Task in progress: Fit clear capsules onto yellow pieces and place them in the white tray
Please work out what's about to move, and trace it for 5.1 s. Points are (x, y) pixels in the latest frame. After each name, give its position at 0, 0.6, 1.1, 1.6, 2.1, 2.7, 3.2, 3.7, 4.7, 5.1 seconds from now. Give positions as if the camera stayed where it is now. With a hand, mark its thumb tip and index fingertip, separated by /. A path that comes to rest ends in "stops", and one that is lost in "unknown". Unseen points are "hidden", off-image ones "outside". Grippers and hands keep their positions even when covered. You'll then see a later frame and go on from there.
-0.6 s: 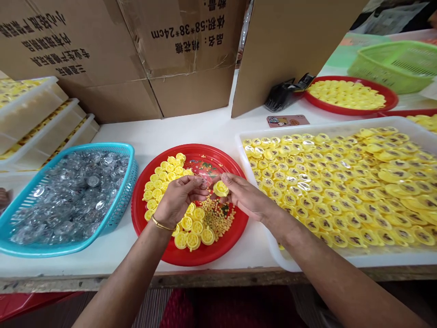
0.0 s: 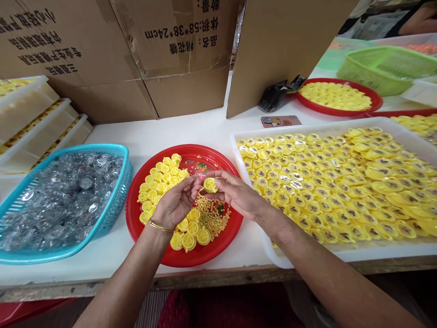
yellow round plastic piece: (210, 185) (214, 181) (216, 180) (217, 179) (216, 185) (260, 157) (248, 157) hidden hidden hidden
clear plastic capsule: (201, 180) (212, 179) (215, 179) (217, 178) (216, 184) (261, 156) (249, 156) hidden hidden hidden
left hand: (192, 180)/(195, 177) (206, 175)/(205, 177) (215, 178)/(209, 184) (217, 178)/(211, 185) (220, 185)/(218, 183) (197, 179)/(198, 176) (197, 196)/(199, 194) (159, 192)/(165, 188) (200, 183)/(205, 181) (201, 189)/(206, 187)
right hand: (213, 180)/(208, 176) (216, 173)/(213, 174) (217, 175)/(213, 172) (216, 173)/(215, 173) (216, 179)/(214, 178) (258, 152)/(259, 156) (246, 156)/(246, 160) (207, 165)/(200, 161) (212, 179)/(208, 177) (212, 180)/(208, 180)

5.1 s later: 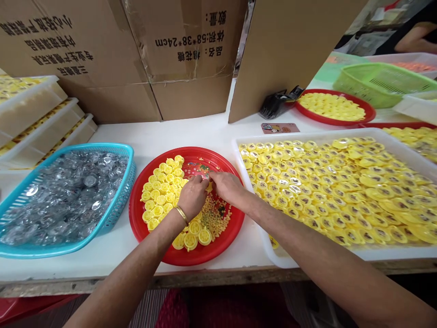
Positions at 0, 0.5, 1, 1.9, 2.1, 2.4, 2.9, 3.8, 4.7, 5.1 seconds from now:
yellow round plastic piece: (209, 184) (207, 183) (210, 187) (212, 185) (214, 181) (209, 188) (211, 187) (214, 182) (216, 180) (219, 180)
clear plastic capsule: hidden hidden hidden hidden hidden hidden hidden (206, 182) (215, 179) (219, 178)
left hand: (203, 190)/(208, 188) (201, 189)/(206, 184) (206, 194)/(210, 188) (212, 192)/(213, 195) (211, 202)/(213, 197) (115, 186)/(118, 188) unknown
right hand: (215, 181)/(210, 181) (214, 180)/(212, 181) (217, 188)/(217, 190) (213, 187)/(218, 188) (215, 183)/(221, 183) (208, 187)/(214, 183) (214, 183)/(214, 180) (218, 175)/(214, 178) (215, 180)/(213, 176) (219, 181)/(218, 171)

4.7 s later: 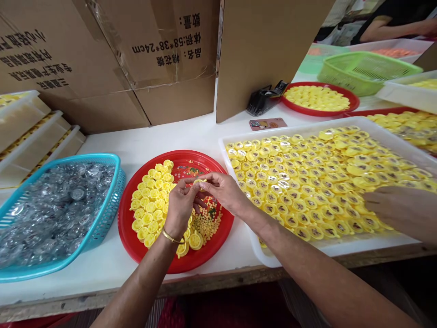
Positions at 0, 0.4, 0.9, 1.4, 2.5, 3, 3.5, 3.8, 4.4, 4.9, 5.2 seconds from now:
yellow round plastic piece: (200, 183) (203, 183) (231, 177) (246, 164) hidden hidden hidden hidden hidden hidden hidden
clear plastic capsule: (199, 182) (203, 181) (231, 176) (246, 163) hidden hidden hidden hidden hidden hidden hidden
yellow round plastic piece: (175, 188) (175, 188) (175, 188) (175, 188) (175, 188) (175, 187) (190, 183) (192, 194) (196, 190) stops
clear plastic capsule: hidden hidden hidden hidden hidden hidden (75, 199) (162, 201) (183, 188) (193, 187) (194, 186)
left hand: (204, 181)/(199, 183) (205, 184)/(200, 192) (215, 196)/(211, 188) (210, 206)/(211, 203) (109, 193)/(117, 187) (95, 215)/(98, 218) (81, 200)/(84, 193) (161, 199)/(162, 199) (181, 184)/(181, 185) (189, 189)/(192, 185) (193, 191)/(192, 185)
right hand: (199, 183)/(197, 179) (202, 184)/(201, 174) (235, 173)/(233, 166) (246, 160)/(251, 159) (194, 194)/(190, 195) (174, 192)/(169, 188) (190, 186)/(185, 174) (190, 196)/(185, 186) (192, 192)/(192, 181) stops

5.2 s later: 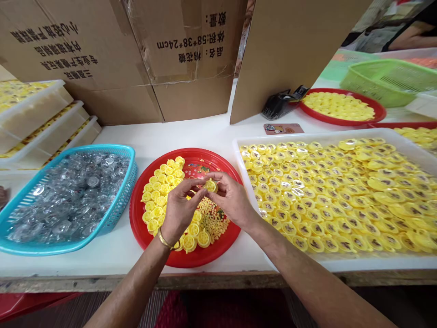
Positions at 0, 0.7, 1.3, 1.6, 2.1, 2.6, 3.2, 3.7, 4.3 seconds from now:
left hand: (208, 189)/(208, 183) (209, 186)/(206, 184) (215, 186)/(214, 176) (217, 186)/(214, 178) (215, 188)/(216, 179) (214, 188)/(215, 181) (212, 186)/(213, 177) (213, 183)/(209, 174) (218, 187)/(214, 185)
right hand: (203, 190)/(205, 177) (204, 189)/(206, 179) (213, 188)/(214, 178) (215, 188)/(214, 178) (208, 186)/(213, 180) (206, 189)/(210, 181) (206, 190)/(211, 179) (213, 181)/(213, 176) (215, 183)/(211, 177)

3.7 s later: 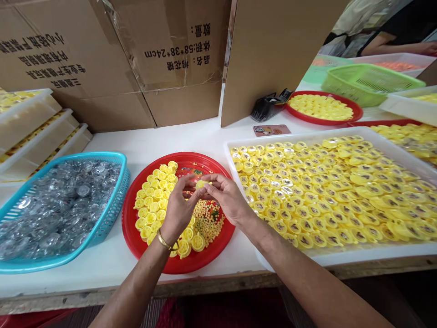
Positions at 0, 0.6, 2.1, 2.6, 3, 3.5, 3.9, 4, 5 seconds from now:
yellow round plastic piece: (203, 186) (204, 187) (268, 163) hidden hidden hidden hidden hidden hidden
clear plastic capsule: (203, 185) (204, 186) (268, 161) hidden hidden hidden hidden hidden hidden
yellow round plastic piece: hidden hidden (184, 200) (184, 200) (184, 200) (200, 193) stops
left hand: (204, 187)/(200, 177) (208, 190)/(205, 188) (186, 208)/(189, 207) (155, 202)/(162, 200) (99, 203)/(102, 197) (104, 210)/(108, 209) (106, 212)/(109, 211) (107, 212)/(109, 210) (92, 196)/(94, 190)
right hand: (203, 184)/(204, 179) (204, 187)/(202, 180) (268, 153)/(271, 155) unknown

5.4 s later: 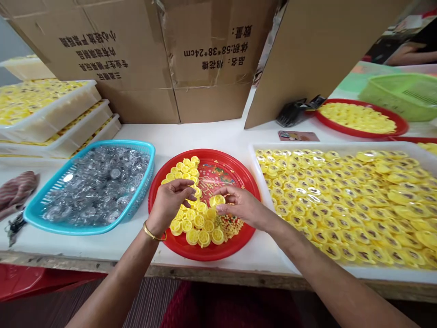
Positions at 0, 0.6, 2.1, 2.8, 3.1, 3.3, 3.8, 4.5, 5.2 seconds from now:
yellow round plastic piece: (217, 202) (234, 190) (239, 182) (242, 180) (240, 181) (240, 179) (242, 177) (241, 179) (238, 183)
clear plastic capsule: (193, 186) (231, 187) (235, 227) (229, 193) (225, 185) hidden hidden hidden (222, 179)
left hand: (196, 189)/(195, 184) (229, 192)/(234, 183) (232, 213)/(233, 215) (228, 195)/(230, 198) (223, 188)/(226, 183) (231, 198)/(243, 190) (232, 193)/(238, 183) (237, 198)/(244, 188) (221, 181)/(218, 178)
right hand: (217, 207)/(214, 196) (234, 191)/(227, 181) (243, 179)/(234, 173) (249, 174)/(242, 173) (248, 176)/(241, 173) (245, 177)/(241, 171) (248, 176)/(245, 169) (248, 177)/(245, 172) (244, 178)/(236, 175)

